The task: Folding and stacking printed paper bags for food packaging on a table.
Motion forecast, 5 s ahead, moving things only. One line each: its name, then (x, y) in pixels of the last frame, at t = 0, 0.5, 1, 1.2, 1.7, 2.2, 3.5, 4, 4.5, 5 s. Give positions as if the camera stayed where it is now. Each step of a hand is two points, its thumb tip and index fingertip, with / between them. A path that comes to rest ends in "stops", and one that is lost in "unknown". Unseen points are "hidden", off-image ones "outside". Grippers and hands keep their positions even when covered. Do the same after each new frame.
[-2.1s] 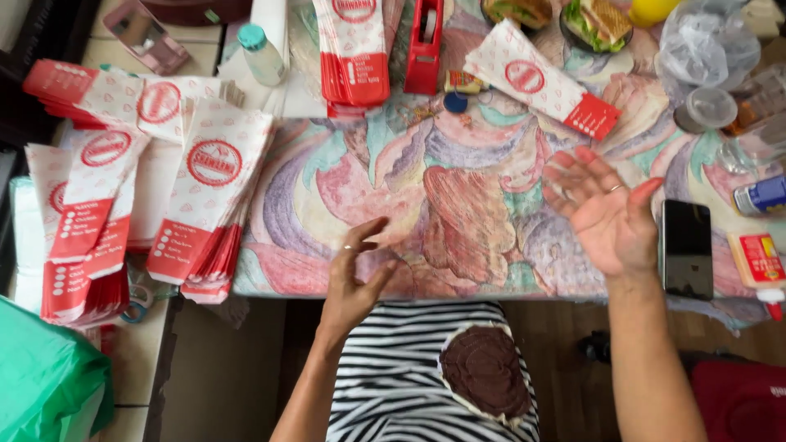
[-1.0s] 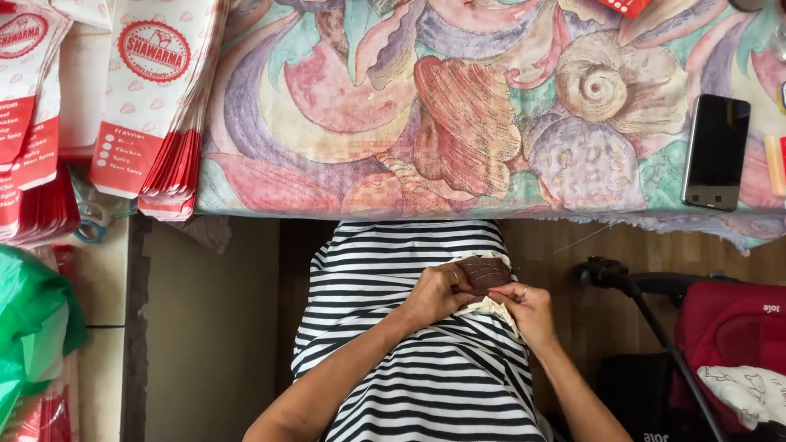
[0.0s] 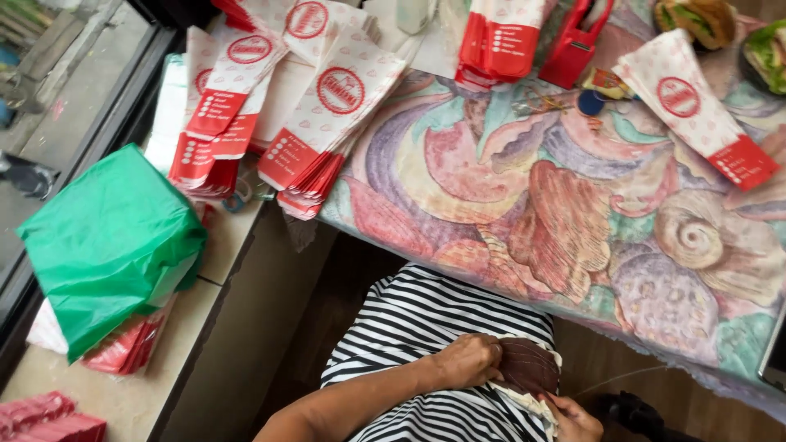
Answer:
red and white shawarma paper bag: (329, 108) (329, 108) (329, 108) (332, 111) (380, 128) (508, 199) (562, 198) stops
left hand: (503, 381)/(490, 368) (497, 387)/(472, 366) (333, 175)/(307, 124) (316, 172)/(308, 135) (332, 190)/(341, 148) (481, 234)/(467, 212) (535, 283)/(533, 281) (525, 279)/(533, 277) (529, 282)/(531, 276) (527, 281)/(537, 282)

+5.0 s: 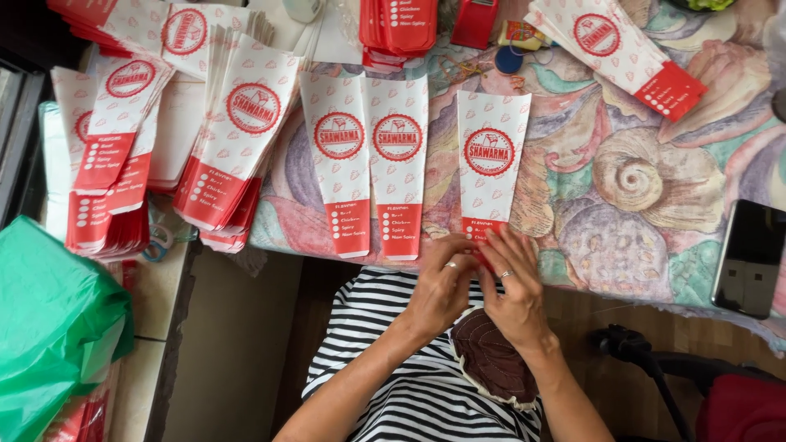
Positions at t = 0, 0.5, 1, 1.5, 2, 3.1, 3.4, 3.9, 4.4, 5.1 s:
red and white shawarma paper bag: (489, 173) (643, 197) (653, 195) (653, 195) (653, 195) (677, 204) (690, 207) stops
red and white shawarma paper bag: (398, 162) (471, 177) (494, 176) (520, 179) (520, 178) (600, 195) (638, 200) stops
red and white shawarma paper bag: (341, 161) (341, 161) (341, 161) (341, 161) (341, 161) (341, 161) (341, 161) (341, 161) (341, 161) (509, 171)
left hand: (472, 264)/(481, 263) (459, 269)/(499, 232) (510, 281)/(516, 267) (509, 280)/(507, 274) (504, 269)/(508, 256) (574, 287)/(592, 261) (604, 289)/(628, 266) (611, 288)/(642, 250) (528, 246)/(535, 215) (509, 241)/(508, 213)
right hand: (480, 265)/(477, 246) (626, 285)/(627, 265) (510, 276)/(508, 261) (519, 283)/(522, 276) (520, 269)/(531, 271) (646, 287)/(661, 270) (664, 291)/(678, 275) (665, 289)/(682, 273) (696, 300)/(702, 292) (520, 267)/(516, 261)

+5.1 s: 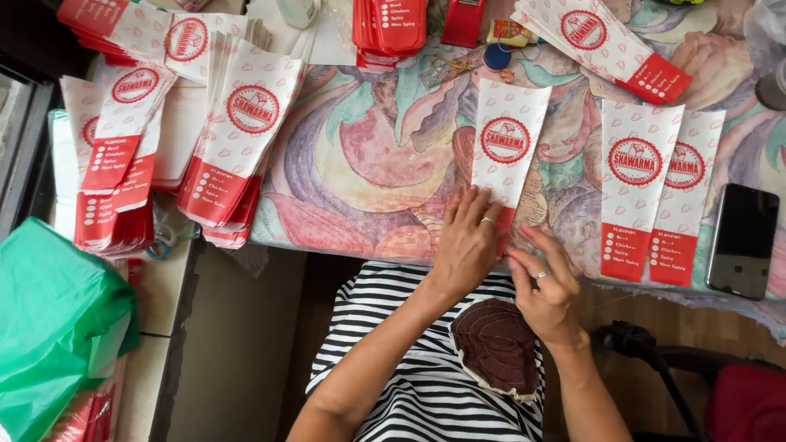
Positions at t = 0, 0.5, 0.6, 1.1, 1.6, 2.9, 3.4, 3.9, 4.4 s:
red and white shawarma paper bag: (501, 163) (496, 167) (496, 167) (496, 167) (499, 168) (585, 175) stops
red and white shawarma paper bag: hidden hidden hidden hidden hidden hidden (238, 129) (291, 142) (424, 172)
red and white shawarma paper bag: hidden hidden hidden hidden hidden hidden hidden (265, 146) (301, 148)
left hand: (503, 231)/(501, 204) (489, 266)/(488, 255) (489, 265)/(487, 257) (488, 251)/(488, 245) (481, 257)/(495, 232) (559, 275)/(586, 225) (262, 189)/(220, 151) (282, 198)/(280, 164) (431, 247)/(435, 211)
right hand: (514, 254)/(509, 247) (496, 267)/(498, 257) (498, 267)/(501, 258) (500, 254)/(507, 251) (512, 257)/(508, 249) (616, 271)/(635, 256) (611, 258)/(628, 249) (563, 242)/(571, 233) (427, 248)/(426, 229)

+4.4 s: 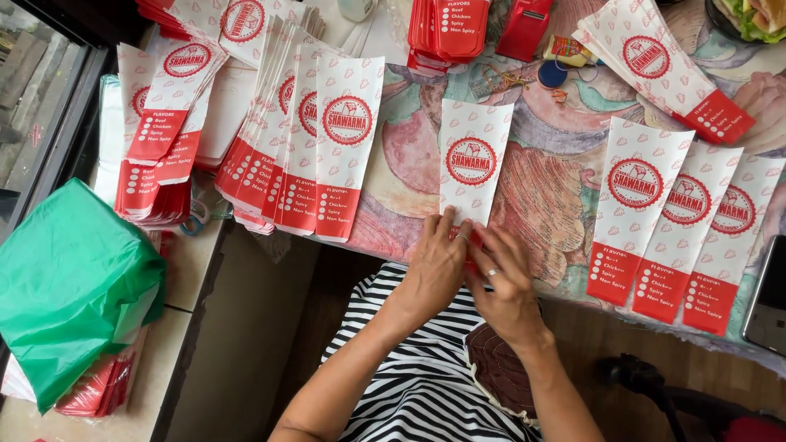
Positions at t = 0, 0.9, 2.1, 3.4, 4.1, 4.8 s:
red and white shawarma paper bag: (468, 184) (498, 179) (502, 179) (589, 197) (582, 196) (582, 196)
red and white shawarma paper bag: (343, 144) (343, 144) (343, 144) (343, 144) (437, 166) (519, 183)
red and white shawarma paper bag: (302, 139) (302, 139) (302, 139) (302, 139) (397, 154) (403, 159)
left hand: (463, 260)/(473, 225) (482, 274)/(480, 268) (472, 262)/(488, 248) (557, 286)/(580, 250) (441, 224)/(411, 180) (443, 221)/(431, 180)
right hand: (462, 262)/(464, 243) (487, 280)/(492, 270) (502, 268)/(503, 258) (607, 295)/(622, 281) (581, 278)/(588, 272) (496, 271)/(500, 246)

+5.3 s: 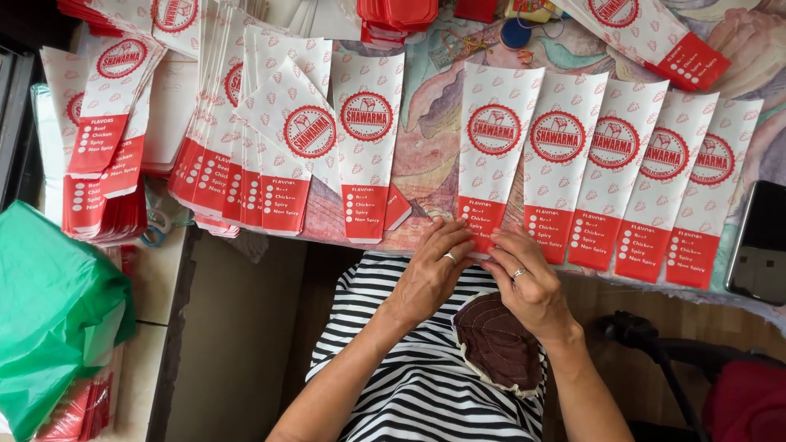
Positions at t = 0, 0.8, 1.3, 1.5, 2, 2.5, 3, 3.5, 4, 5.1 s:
red and white shawarma paper bag: (490, 155) (487, 155) (491, 160) (491, 157) (505, 155) stops
red and white shawarma paper bag: (365, 144) (365, 144) (365, 144) (365, 144) (365, 144) (365, 144) (415, 161) (448, 155) (463, 150) (463, 149)
left hand: (474, 259)/(475, 245) (475, 247)/(473, 239) (461, 247)/(477, 236) (466, 248)/(485, 225) (484, 251)/(505, 227) (473, 246)/(492, 221) (441, 226)/(453, 179) (467, 207)/(470, 184) (453, 222)/(473, 188) (448, 255)/(448, 238)
right hand: (480, 262)/(487, 250) (483, 250)/(488, 248) (497, 253)/(492, 243) (538, 253)/(539, 240) (540, 256)/(545, 239) (535, 255)/(542, 241) (523, 254)/(530, 241) (504, 252)/(509, 236) (508, 247)/(512, 233) (455, 254)/(455, 241)

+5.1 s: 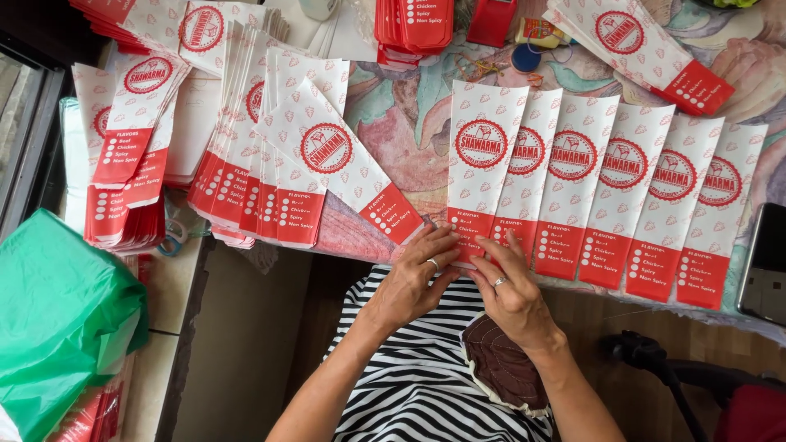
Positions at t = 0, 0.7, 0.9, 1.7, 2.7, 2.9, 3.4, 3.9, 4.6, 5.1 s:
red and white shawarma paper bag: (343, 166) (343, 166) (343, 166) (377, 159) (422, 165) (422, 164) (419, 163) (414, 172) stops
red and white shawarma paper bag: hidden hidden hidden (301, 148) (301, 148) (301, 148) (301, 148) (301, 148) (298, 145) (396, 161)
left hand: (462, 271)/(462, 255) (461, 260)/(456, 256) (458, 256)/(457, 250) (408, 230)/(405, 207) (415, 266)/(414, 257) (413, 261)/(413, 255) (414, 248)/(412, 243) (366, 230)/(375, 219) (287, 197)/(295, 194) (384, 234)/(395, 213)
right hand: (468, 271)/(469, 257) (470, 266)/(475, 262) (470, 261)/(476, 259) (479, 266)/(465, 245) (427, 266)/(428, 255) (428, 262)/(429, 255) (427, 252)/(433, 251) (431, 256)/(429, 251) (431, 257)/(426, 251) (433, 259)/(420, 247)

